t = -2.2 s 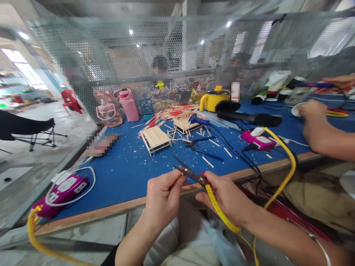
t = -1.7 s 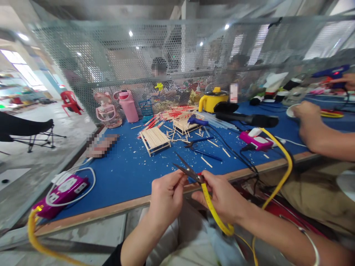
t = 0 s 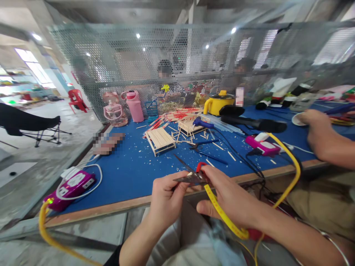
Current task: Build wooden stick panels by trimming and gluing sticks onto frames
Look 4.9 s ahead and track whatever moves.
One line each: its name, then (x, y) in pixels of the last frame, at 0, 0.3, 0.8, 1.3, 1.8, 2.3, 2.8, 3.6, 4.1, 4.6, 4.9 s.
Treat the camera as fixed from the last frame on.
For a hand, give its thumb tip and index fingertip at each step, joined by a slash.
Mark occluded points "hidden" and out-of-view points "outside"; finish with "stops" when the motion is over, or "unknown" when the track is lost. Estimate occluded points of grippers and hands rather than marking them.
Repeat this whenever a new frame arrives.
scissors with red and yellow handles: (205, 185) (205, 185) (205, 188) (211, 176) (208, 187) (210, 190) (207, 186) (212, 169) (234, 150) (224, 145) (224, 145)
single wooden stick: (189, 176) (189, 177) (191, 179) (188, 179) (189, 181) (190, 184) (185, 177) (187, 175) (168, 185) (173, 138) (169, 130)
left hand: (190, 180)/(199, 180) (190, 181)/(198, 190) (192, 184)/(194, 203) (188, 180)/(196, 184) (189, 183)/(198, 195) (188, 189)/(193, 203) (184, 182)/(187, 198) (190, 175)/(194, 179) (171, 161)/(173, 158) (169, 122)/(167, 128) (158, 118)/(158, 120)
right hand: (194, 208)/(199, 183) (196, 211)/(199, 184) (194, 200)/(200, 189) (198, 193)/(206, 178) (200, 218)/(201, 185) (199, 215)/(204, 191) (198, 198)/(211, 191) (204, 178)/(216, 179) (235, 156)/(242, 160) unknown

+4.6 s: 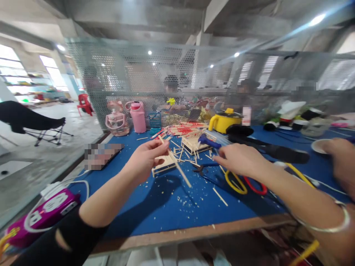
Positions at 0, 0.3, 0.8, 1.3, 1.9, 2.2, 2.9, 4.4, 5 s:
single wooden stick: (175, 162) (171, 149) (181, 141) (170, 155) (164, 160) (164, 159) (164, 153) (163, 154) (162, 159)
wooden stick panel on frame: (165, 163) (165, 163) (162, 156) (172, 151) (176, 153) (177, 152) (178, 151) (175, 160) (175, 160)
left hand: (171, 143)/(169, 148) (160, 135)/(159, 136) (157, 151)/(154, 155) (162, 157)/(165, 154) (166, 159)/(167, 162) (165, 159)/(167, 162) (170, 156)/(171, 150) (168, 153)/(167, 156) (165, 175)/(167, 175)

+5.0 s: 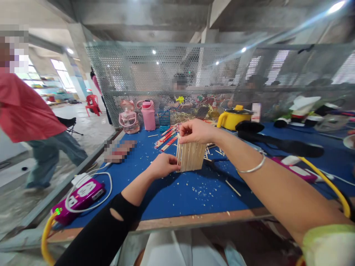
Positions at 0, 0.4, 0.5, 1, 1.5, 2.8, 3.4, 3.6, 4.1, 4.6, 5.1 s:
left hand: (181, 168)/(182, 169) (181, 166)/(180, 167) (181, 165)/(180, 166) (182, 163)/(182, 162) (184, 159)/(182, 156) (181, 169)/(181, 166) (180, 173)/(183, 167) (180, 173)/(183, 167) (182, 167)/(182, 163) (182, 161)/(180, 162) (182, 162)/(179, 162)
right hand: (179, 142)/(183, 139) (180, 142)/(184, 139) (180, 142)/(184, 139) (181, 135)/(182, 140) (182, 137)/(180, 140) (179, 148)/(178, 147) (179, 142)/(181, 145) (179, 142)/(181, 145) (180, 140)/(181, 145) stops

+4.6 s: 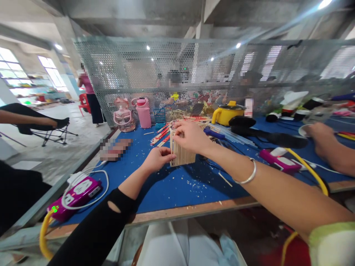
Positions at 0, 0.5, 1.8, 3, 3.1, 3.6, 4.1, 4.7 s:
single wooden stick: (171, 146) (172, 147) (172, 146) (166, 155) (165, 154) (165, 156) (177, 154) (179, 151)
wooden stick panel on frame: (183, 150) (183, 150) (183, 150) (177, 155) (177, 154) (177, 158) (189, 159) (190, 156)
left hand: (177, 156)/(175, 157) (177, 157)/(174, 158) (177, 157)/(175, 160) (171, 155)/(171, 156) (171, 155)/(171, 156) (169, 158)/(167, 160) (182, 164)/(176, 167) (182, 160)/(178, 165)
right hand: (175, 136)/(177, 141) (175, 136)/(178, 142) (176, 135)/(175, 131) (187, 147)/(189, 146) (189, 145)/(189, 146) (172, 139)/(168, 141) (188, 134)/(186, 135) (192, 135)/(187, 133)

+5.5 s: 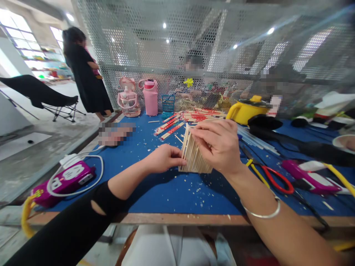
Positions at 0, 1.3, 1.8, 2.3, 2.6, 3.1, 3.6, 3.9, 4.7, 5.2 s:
scissors with red and yellow handles: (259, 169) (259, 169) (259, 169) (259, 169) (259, 169) (259, 169) (257, 165) (252, 167) (257, 234) (253, 244)
single wooden stick: (185, 147) (191, 147) (193, 148) (191, 148) (192, 152) (208, 193) (199, 187) (192, 202) (225, 219) (232, 224)
wooden stick panel on frame: (196, 153) (198, 154) (199, 155) (198, 154) (199, 153) (181, 157) stops
left hand: (188, 163)/(184, 166) (197, 143)/(201, 138) (198, 142)/(200, 137) (195, 142)/(198, 136) (191, 143)/(193, 145) (172, 134)/(172, 139) (209, 188)/(212, 194) (206, 187)/(207, 190) (239, 227)/(232, 219) (237, 234)/(241, 229)
right hand: (196, 137)/(189, 132) (200, 137)/(200, 139) (203, 137)/(201, 137) (201, 141)/(194, 138) (200, 141)/(201, 141) (224, 161)/(226, 163) (251, 168)/(254, 160) (258, 172)/(261, 168) outside/(242, 216) outside/(240, 221)

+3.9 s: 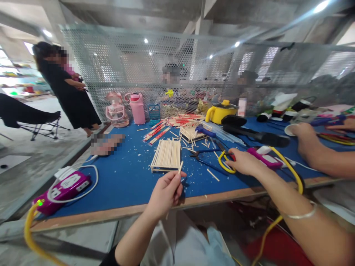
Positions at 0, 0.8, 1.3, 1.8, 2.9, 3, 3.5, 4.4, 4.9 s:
scissors with red and yellow handles: (225, 157) (221, 201) (215, 206) (214, 206) (214, 209) (215, 206) (208, 201) (205, 198) (216, 185)
single wooden stick: (175, 186) (192, 187) (195, 188) (195, 190) (191, 196) (190, 194) (188, 193) (189, 190) (185, 189)
left hand: (184, 173)/(187, 177) (197, 188)/(198, 188) (197, 193)/(202, 191) (196, 195)/(201, 194) (191, 202)/(199, 213) (190, 199)/(197, 213) (191, 197)/(196, 211) (189, 196)/(193, 210) (187, 191)/(192, 191)
right hand: (228, 159)/(230, 156) (208, 226)/(206, 186) (201, 245)/(202, 187) (200, 245)/(198, 185) (204, 236)/(195, 197) (202, 225)/(197, 194) (195, 219)/(195, 194) (193, 218)/(204, 202) (201, 201)/(207, 190)

